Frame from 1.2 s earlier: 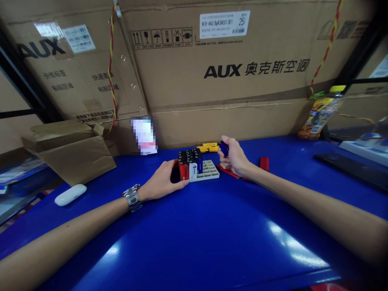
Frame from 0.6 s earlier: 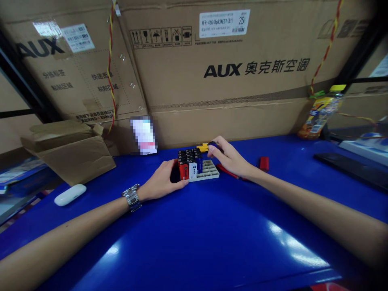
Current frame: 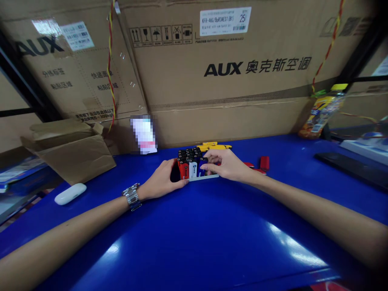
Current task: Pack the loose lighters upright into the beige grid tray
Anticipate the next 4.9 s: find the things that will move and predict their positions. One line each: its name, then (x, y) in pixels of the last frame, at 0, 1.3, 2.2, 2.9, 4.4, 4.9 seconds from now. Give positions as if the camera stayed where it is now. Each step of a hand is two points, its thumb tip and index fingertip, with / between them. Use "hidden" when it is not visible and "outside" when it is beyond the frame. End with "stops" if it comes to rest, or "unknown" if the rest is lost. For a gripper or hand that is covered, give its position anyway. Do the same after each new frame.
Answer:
red lighter: hidden (226, 150) (223, 151) (208, 154) (205, 154) (205, 154)
red lighter: hidden hidden hidden hidden (227, 154) (223, 146)
right hand: (200, 167)/(204, 164) (218, 136)/(224, 148) (220, 135)/(216, 154) (211, 148)/(215, 149) (231, 158)/(227, 157) (217, 150)/(218, 150)

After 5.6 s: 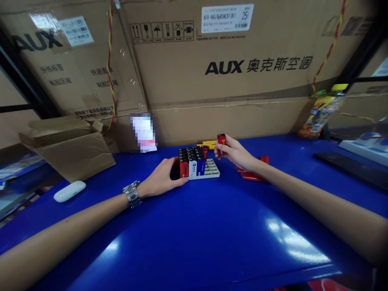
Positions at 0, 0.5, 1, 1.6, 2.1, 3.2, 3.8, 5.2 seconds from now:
red lighter: (221, 144) (227, 146) (225, 146) (219, 150) (207, 154) stops
red lighter: (244, 171) hidden hidden hidden hidden hidden (221, 150) (223, 149)
right hand: (216, 144)/(219, 145) (224, 131)/(227, 148) (223, 132)/(226, 149) (214, 138)/(217, 148) (209, 152)/(209, 149) unknown

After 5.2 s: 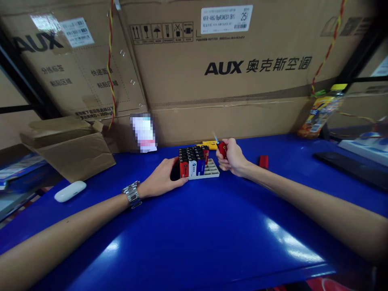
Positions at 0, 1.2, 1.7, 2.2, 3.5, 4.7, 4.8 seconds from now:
red lighter: (222, 150) (214, 154) (207, 159) (201, 154) stops
red lighter: (251, 177) (251, 177) (251, 177) (260, 178) (219, 155) (215, 158) (215, 159)
right hand: (221, 139)/(223, 153) (211, 145)/(216, 155) (208, 155)/(210, 154) (249, 177)/(245, 167) (219, 160)/(222, 156) (213, 146)/(213, 161) (213, 148)/(214, 161)

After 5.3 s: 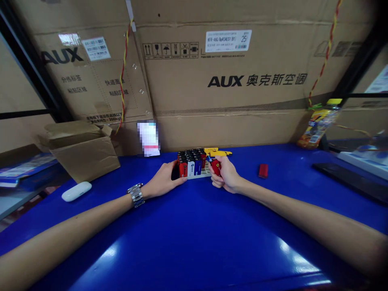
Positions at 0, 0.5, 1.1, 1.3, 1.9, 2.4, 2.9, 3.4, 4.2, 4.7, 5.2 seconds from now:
red lighter: (216, 167) (215, 163) (212, 164) (208, 163) (205, 164) (205, 164) (205, 164) (205, 164) (205, 164) (205, 164) hidden
red lighter: (263, 171) (263, 171) (263, 171) (263, 171) (263, 171) (233, 160) (222, 158) (215, 166) (215, 167) (214, 164) (206, 167)
right hand: (214, 157)/(215, 168) (215, 150)/(211, 160) (212, 154)/(213, 157) (213, 153)/(214, 155) (234, 155)/(238, 153) (234, 167)/(233, 162) (218, 148)/(216, 157) (214, 156)/(214, 171) (213, 157)/(213, 172) (212, 153)/(215, 156) (206, 163)/(208, 163)

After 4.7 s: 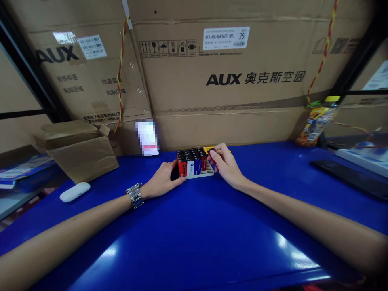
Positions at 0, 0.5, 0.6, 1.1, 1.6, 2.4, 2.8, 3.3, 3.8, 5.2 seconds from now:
red lighter: (213, 162) (205, 165) stops
yellow lighter: hidden hidden hidden (215, 153) (218, 157) (218, 145) (216, 157) (218, 152) stops
left hand: (186, 178)/(185, 165) (186, 177)/(185, 164) (186, 177)/(184, 165) (187, 177)/(185, 165) (186, 178)/(184, 165) (186, 178)/(180, 161) (184, 177)/(178, 161) (185, 177)/(178, 161) (185, 178)/(178, 161) (184, 179)/(179, 157)
right hand: (211, 151)/(213, 155) (205, 162)/(207, 161) (205, 163)/(207, 163) (219, 155)/(217, 150) (218, 159)/(218, 156) (221, 150)/(218, 146) (217, 152)/(215, 150) (216, 152)/(217, 152) (221, 142)/(219, 160) (221, 141)/(214, 153)

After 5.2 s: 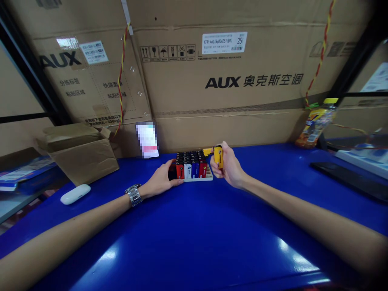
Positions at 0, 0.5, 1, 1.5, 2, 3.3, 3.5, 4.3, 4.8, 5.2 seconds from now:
yellow lighter: (218, 156) (212, 160) (211, 159) (205, 157) (205, 157) (205, 157) (205, 157) (205, 157) (205, 157) hidden
yellow lighter: hidden hidden hidden (221, 153) (219, 151) (215, 164) (215, 167) (215, 167) (216, 158) (208, 159)
right hand: (220, 143)/(213, 155) (210, 156)/(207, 158) (209, 160)/(215, 168) (225, 156)/(224, 151) (223, 155)/(219, 151) (213, 151)/(217, 169) (214, 156)/(216, 171) (214, 157)/(216, 169) (213, 149)/(213, 154) (211, 154)/(208, 153)

